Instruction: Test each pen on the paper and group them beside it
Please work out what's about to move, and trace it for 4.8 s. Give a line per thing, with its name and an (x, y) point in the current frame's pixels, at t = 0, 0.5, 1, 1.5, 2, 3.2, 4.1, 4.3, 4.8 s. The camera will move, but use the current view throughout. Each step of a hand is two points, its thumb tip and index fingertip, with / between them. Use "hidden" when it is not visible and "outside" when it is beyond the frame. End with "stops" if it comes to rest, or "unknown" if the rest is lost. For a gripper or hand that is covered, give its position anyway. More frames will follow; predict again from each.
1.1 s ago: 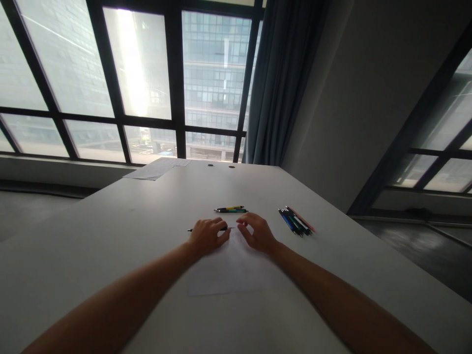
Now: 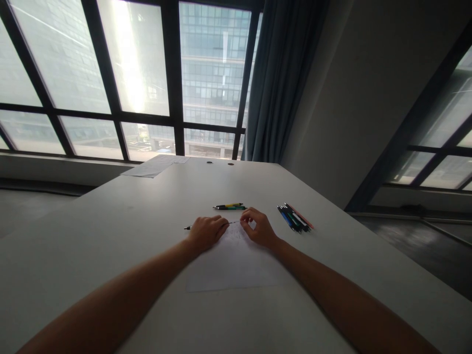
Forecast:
white pen with black grip: (205, 226) (204, 226) (205, 226) (202, 222) (208, 216) (205, 220) (211, 221) (212, 222) (207, 221)
left hand: (228, 225)/(227, 225) (226, 225)/(225, 226) (229, 227)/(225, 228) (222, 220)/(223, 216) (214, 228)/(230, 219) (217, 217)/(220, 217) (226, 223)/(231, 220) (230, 228)/(230, 225) (228, 224)/(222, 227)
right hand: (243, 221)/(242, 222) (249, 218)/(250, 220) (234, 227)/(232, 227) (251, 215)/(249, 216) (255, 219)/(252, 220) (249, 218)/(246, 220) (249, 216)/(247, 214) (248, 217)/(246, 217) (241, 219)/(238, 222)

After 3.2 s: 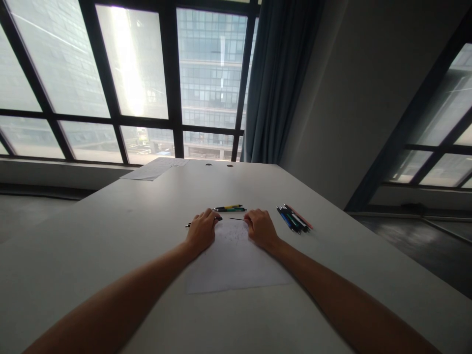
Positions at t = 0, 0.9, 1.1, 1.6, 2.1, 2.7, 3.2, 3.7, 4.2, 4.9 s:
white pen with black grip: (204, 222) (211, 223) (212, 224) (206, 223) (206, 223) (209, 224) (213, 224) (215, 220) (216, 221) (217, 223)
thin pen refill: (239, 219) (231, 223) (232, 227) hidden hidden hidden hidden hidden hidden hidden
left hand: (216, 219)/(220, 219) (225, 225)/(230, 222) (229, 230)/(229, 227) (227, 226)/(221, 229) (226, 224)/(221, 227) (225, 227)/(231, 221) (224, 227)/(228, 223) (219, 224)/(230, 215) (220, 223)/(225, 218) (221, 225)/(227, 222)
right hand: (248, 220)/(245, 222) (248, 217)/(247, 216) (248, 219)/(246, 218) (240, 221)/(238, 224) (238, 223)/(235, 227) (233, 225)/(230, 227) (248, 214)/(244, 212) (245, 214)/(242, 213) (239, 218)/(239, 217) (240, 222)/(236, 221)

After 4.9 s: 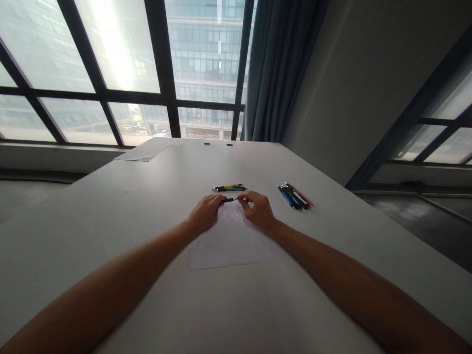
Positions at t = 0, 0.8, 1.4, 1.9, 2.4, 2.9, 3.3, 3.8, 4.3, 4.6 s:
white pen with black grip: (218, 202) (219, 203) (218, 205) (218, 205) (217, 203) (217, 203) (218, 204) (218, 203) (219, 203) (230, 198)
right hand: (241, 200)/(237, 199) (237, 200)/(237, 206) (235, 206)/(232, 204) (235, 203)/(235, 207) (236, 202)/(236, 205) (235, 202)/(235, 204) (236, 202)/(237, 206) (235, 203)/(237, 207) (235, 203)/(239, 210) (248, 191)/(245, 187)

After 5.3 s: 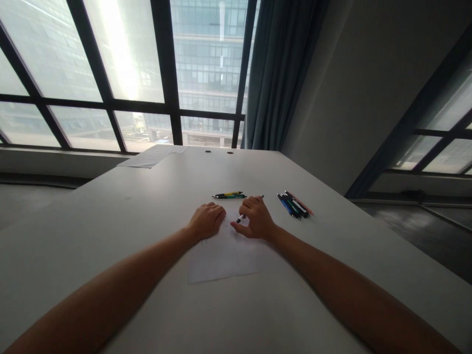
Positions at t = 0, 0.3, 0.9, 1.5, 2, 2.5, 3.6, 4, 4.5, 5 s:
white pen with black grip: (249, 209) (249, 210) (249, 210) (257, 201) (258, 205) (258, 205) (243, 201) (309, 190) (310, 199) (308, 205)
left hand: (225, 214)/(224, 218) (225, 214)/(225, 218) (225, 214)/(225, 218) (224, 216)/(227, 218) (225, 215)/(227, 219) (225, 216)/(227, 218) (231, 221)/(240, 213) (231, 222)/(231, 224) stops
right hand: (231, 223)/(243, 219) (231, 223)/(241, 219) (232, 217)/(242, 216) (240, 203)/(245, 208) (242, 215)/(248, 217) (243, 214)/(247, 215) (247, 190)/(246, 186) (302, 188)/(301, 185) (301, 191)/(296, 189) (239, 199)/(237, 198)

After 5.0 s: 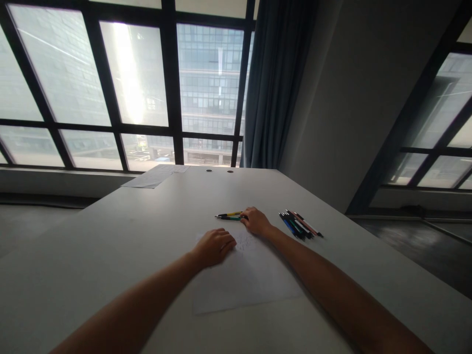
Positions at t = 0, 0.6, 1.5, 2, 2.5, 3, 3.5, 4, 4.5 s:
green pen with black grip: (234, 218) (232, 230) (226, 228) (237, 227) (238, 227) (231, 234) (228, 233) stops
left hand: (236, 243)/(235, 247) (227, 226)/(229, 225) (227, 228)/(233, 219) (228, 231)/(230, 226) (226, 227)/(226, 226) (229, 235)/(234, 230) stops
right hand: (242, 220)/(240, 218) (237, 238)/(234, 231) (249, 226)/(244, 218) (249, 222)/(248, 222) (252, 220)/(250, 224) (239, 227)/(244, 241) (240, 230)/(241, 227) stops

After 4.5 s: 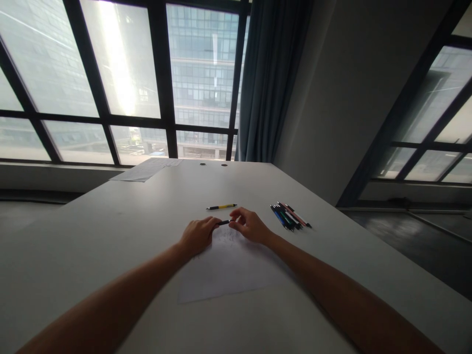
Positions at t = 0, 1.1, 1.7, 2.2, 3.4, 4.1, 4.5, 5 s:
green pen with black grip: (214, 224) (213, 226) (213, 225) (212, 226) (202, 227) (203, 229) (201, 226) (202, 223)
thin pen refill: hidden hidden hidden (233, 221) (224, 225) (226, 228) (229, 224) (232, 222)
left hand: (216, 226)/(222, 223) (215, 226)/(220, 224) (216, 226)/(221, 224) (215, 226)/(219, 224) (219, 226)/(208, 234) (222, 228)/(209, 235) (220, 224)/(208, 232) (210, 223)/(211, 224)
right hand: (229, 222)/(231, 220) (248, 217)/(242, 214) (231, 224)/(230, 223) (239, 220)/(238, 221) (245, 217)/(244, 218) (230, 229)/(229, 225) (238, 221)/(237, 224) (240, 223)/(242, 226)

